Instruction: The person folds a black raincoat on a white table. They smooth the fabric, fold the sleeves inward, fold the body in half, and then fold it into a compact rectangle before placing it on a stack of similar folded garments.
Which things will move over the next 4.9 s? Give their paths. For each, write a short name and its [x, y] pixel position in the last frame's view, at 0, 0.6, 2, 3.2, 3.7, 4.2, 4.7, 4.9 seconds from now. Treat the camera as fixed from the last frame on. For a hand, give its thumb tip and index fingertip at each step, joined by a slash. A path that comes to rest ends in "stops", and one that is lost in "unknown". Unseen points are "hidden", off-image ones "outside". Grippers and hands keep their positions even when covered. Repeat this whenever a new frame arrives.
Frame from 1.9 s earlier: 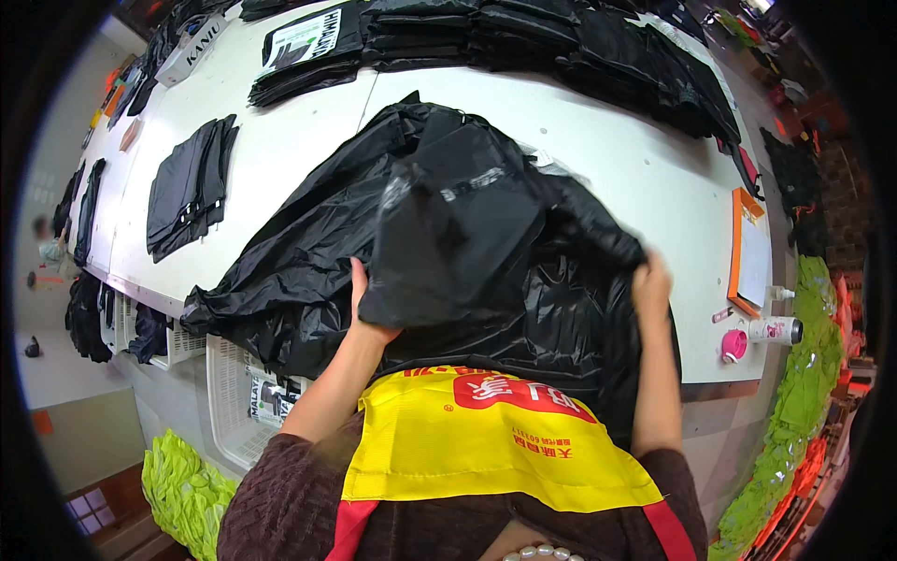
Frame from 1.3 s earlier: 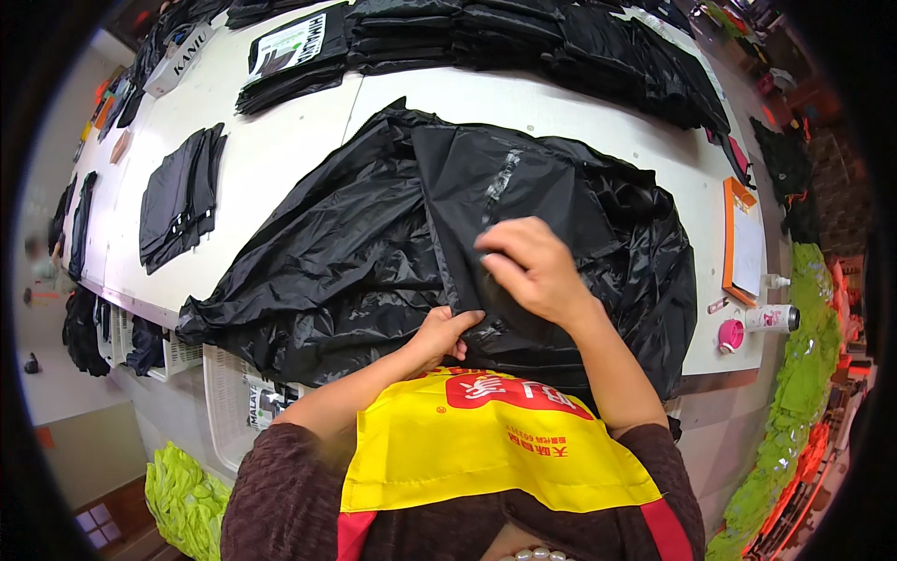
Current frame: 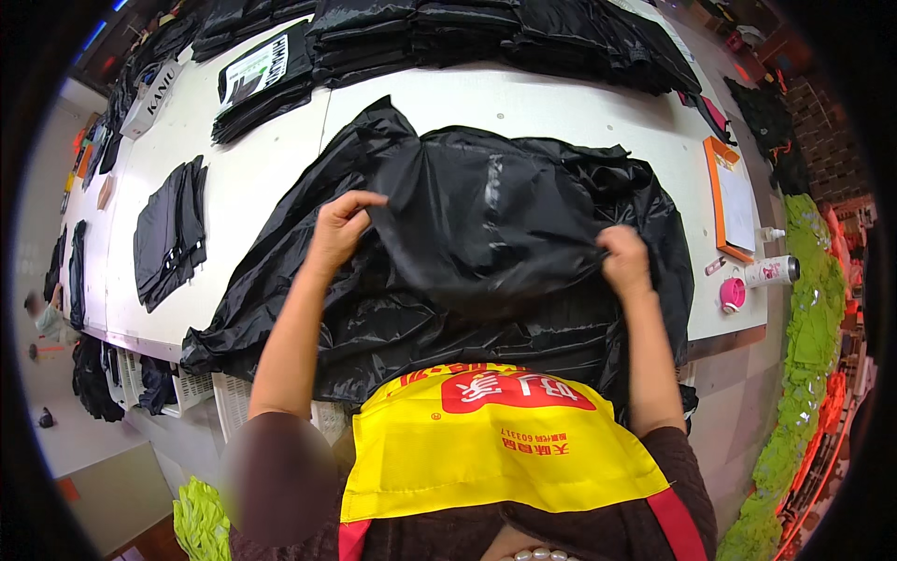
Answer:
black raincoat: [469, 273] [470, 273] [493, 276] [432, 262] [430, 258] [490, 258] [489, 243] [486, 239]
left hand: [374, 212]/[381, 204] [505, 234]/[504, 206] [512, 294]/[514, 243] [360, 181]/[353, 184] [385, 186]/[387, 180] [343, 184]/[349, 181] [447, 229]/[436, 197] [457, 212]/[444, 186]
right hand: [614, 248]/[603, 241] [599, 230]/[604, 224] [619, 241]/[619, 223] [505, 221]/[515, 181] [464, 188]/[472, 160] [455, 177]/[460, 166] [555, 177]/[582, 147] [566, 162]/[585, 135]

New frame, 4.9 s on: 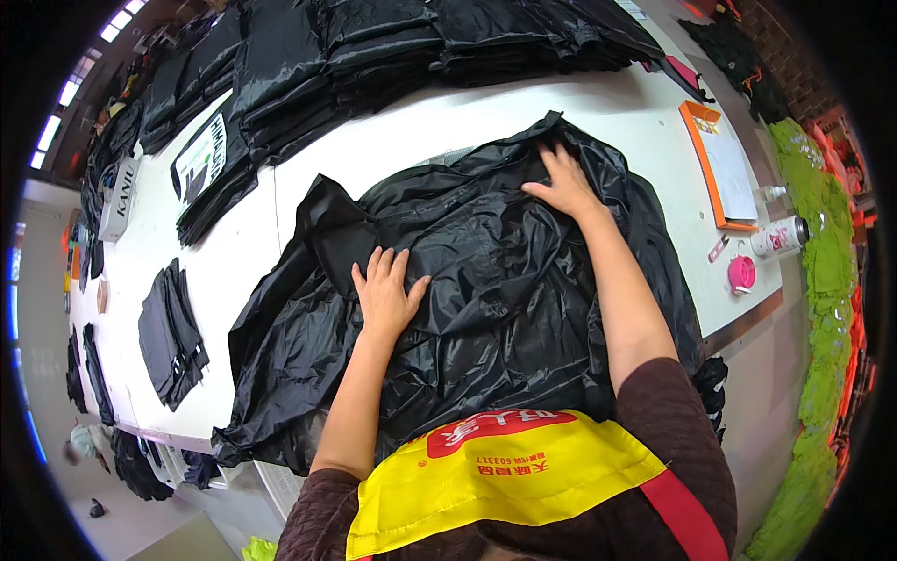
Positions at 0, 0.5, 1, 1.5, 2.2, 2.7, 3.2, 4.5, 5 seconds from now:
black raincoat: [462, 295] [454, 305] [428, 323] [436, 322] [437, 324] [438, 328] [445, 328] [447, 317] [445, 312]
left hand: [425, 276]/[404, 252] [526, 301]/[521, 243] [389, 303]/[363, 282] [449, 285]/[449, 252] [457, 296]/[448, 270] [447, 289]/[438, 285] [470, 299]/[459, 293] [455, 281]/[450, 275] [460, 265]/[453, 256]
right hand: [529, 184]/[544, 145] [564, 224]/[579, 211] [481, 283]/[470, 261] [473, 282]/[470, 258] [501, 346]/[493, 310] [480, 325]/[467, 295] [489, 312]/[479, 294] [477, 276]/[471, 263] [474, 257]/[471, 244]

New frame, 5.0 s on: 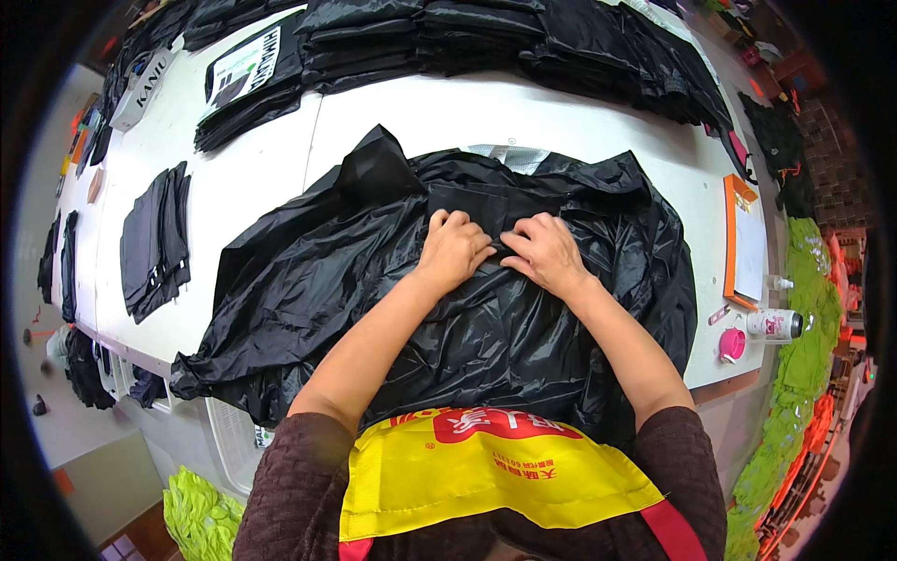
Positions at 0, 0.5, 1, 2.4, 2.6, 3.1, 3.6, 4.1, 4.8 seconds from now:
black raincoat: [462, 295] [466, 290] [465, 287] [470, 261] [471, 255] [484, 255] [491, 257] [467, 251] [426, 253]
left hand: [491, 252]/[486, 242] [489, 234]/[487, 222] [487, 219]/[487, 204] [461, 142]/[468, 138] [484, 143]/[499, 132] [535, 157]/[534, 148] [548, 153]/[545, 145] [415, 132]/[410, 133] [358, 135]/[359, 135]
right hand: [508, 250]/[510, 236] [508, 236]/[511, 219] [510, 220]/[508, 200] [536, 137]/[537, 134] [535, 129]/[538, 126] [559, 145]/[559, 125] [567, 149]/[568, 143] [564, 126]/[565, 122] [409, 132]/[425, 104]

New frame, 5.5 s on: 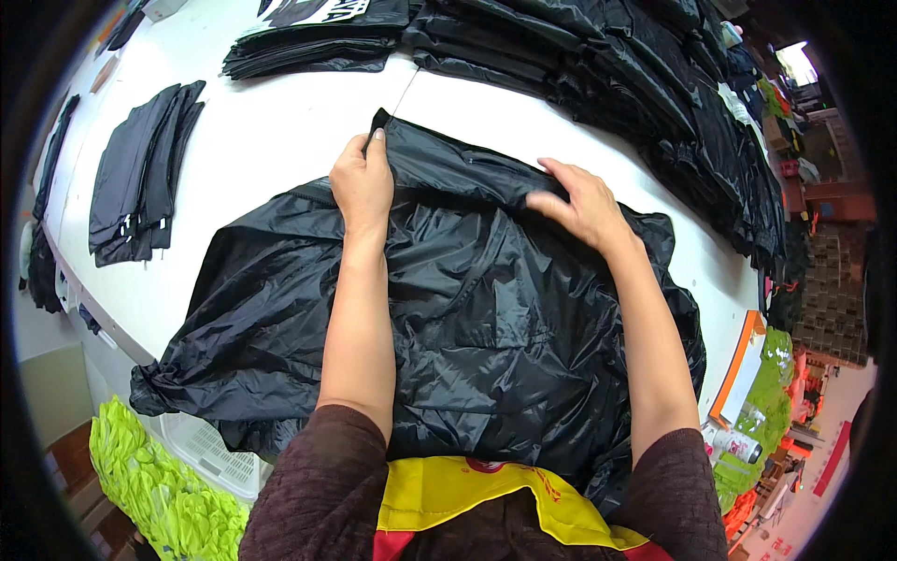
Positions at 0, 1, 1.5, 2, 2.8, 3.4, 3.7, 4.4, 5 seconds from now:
black raincoat: [462, 309] [471, 320] [504, 332] [510, 341] [471, 313] [523, 332] [541, 335] [489, 325] [501, 365]
pink-handled thread snips: [701, 432] [701, 432] [701, 432] [700, 426] [683, 273] [720, 285] [725, 290] [733, 370] [659, 415]
left hand: [382, 135]/[381, 140] [527, 165]/[520, 163] [382, 171]/[344, 139] [376, 171]/[364, 162] [342, 180]/[350, 169] [354, 179]/[353, 175] [345, 175]/[344, 175] [291, 206]/[283, 186] [302, 300]/[275, 270]
right hand: [534, 194]/[543, 165] [553, 217]/[577, 181] [666, 297]/[691, 273] [694, 423]/[692, 426] [673, 276]/[670, 275] [692, 278]/[692, 280] [700, 288]/[697, 276] [719, 362]/[710, 368] [634, 410]/[649, 412]

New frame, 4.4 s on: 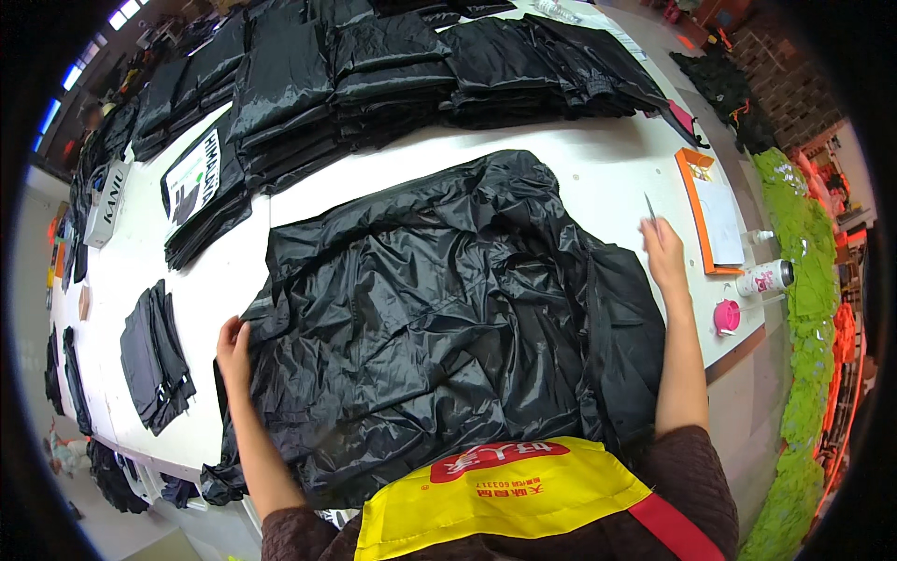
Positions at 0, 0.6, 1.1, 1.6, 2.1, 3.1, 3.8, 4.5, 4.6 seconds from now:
black raincoat: [435, 330] [436, 352] [434, 527] [385, 409] [369, 383] [280, 454] [322, 481] [326, 453] [327, 454]
pink-handled thread snips: [653, 217] [626, 309] [816, 382] hidden hidden [331, 483] [334, 516] [367, 538] [369, 535]
left hand: [247, 325]/[239, 317] [289, 381]/[265, 372] [196, 508]/[187, 483] [184, 345]/[157, 330] [300, 437]/[278, 427] [236, 478]/[234, 471] [335, 503]/[344, 501] [363, 483]/[378, 489] [364, 482]/[379, 489]
right hand: [642, 222]/[642, 233] [605, 322]/[624, 313] [779, 377]/[784, 337] [692, 170]/[703, 165] [515, 432]/[524, 420] [352, 459]/[351, 448] [348, 500]/[346, 489] [388, 505]/[384, 511] [388, 504]/[385, 510]

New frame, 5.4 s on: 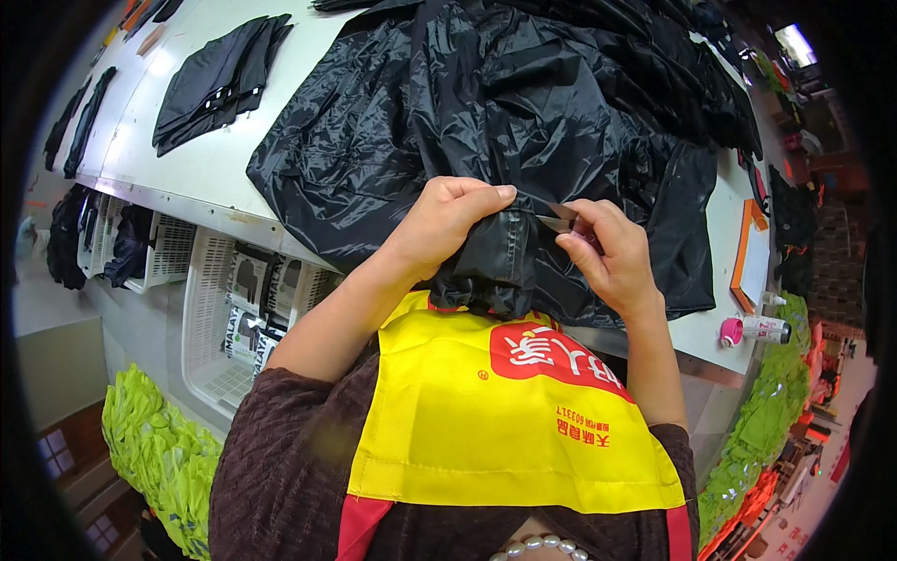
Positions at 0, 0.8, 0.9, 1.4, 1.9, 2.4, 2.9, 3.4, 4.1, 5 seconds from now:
black raincoat: [498, 147] [502, 154] [502, 154] [501, 151] [484, 155] [448, 159] [464, 156] [504, 136] [461, 145] [497, 150]
pink-handled thread snips: [563, 220] [546, 222] [545, 222] [554, 213] [527, 211] [578, 210] hidden hidden [505, 135] [527, 150]
left hand: [504, 190]/[511, 215] [512, 194]/[521, 218] [511, 196]/[521, 217] [512, 198]/[520, 213] [451, 191]/[445, 183] [439, 168]/[425, 165] [312, 151]/[295, 139] [418, 165]/[407, 156] [297, 188]/[292, 145] [308, 182]/[320, 182]
right hand: [561, 237]/[572, 206] [547, 240]/[559, 213] [545, 238]/[557, 213] [522, 235]/[533, 201] [473, 245]/[493, 232] [539, 216]/[558, 217] [644, 228]/[651, 229] [450, 167]/[435, 108] [479, 144]/[481, 148] [504, 151]/[506, 152]

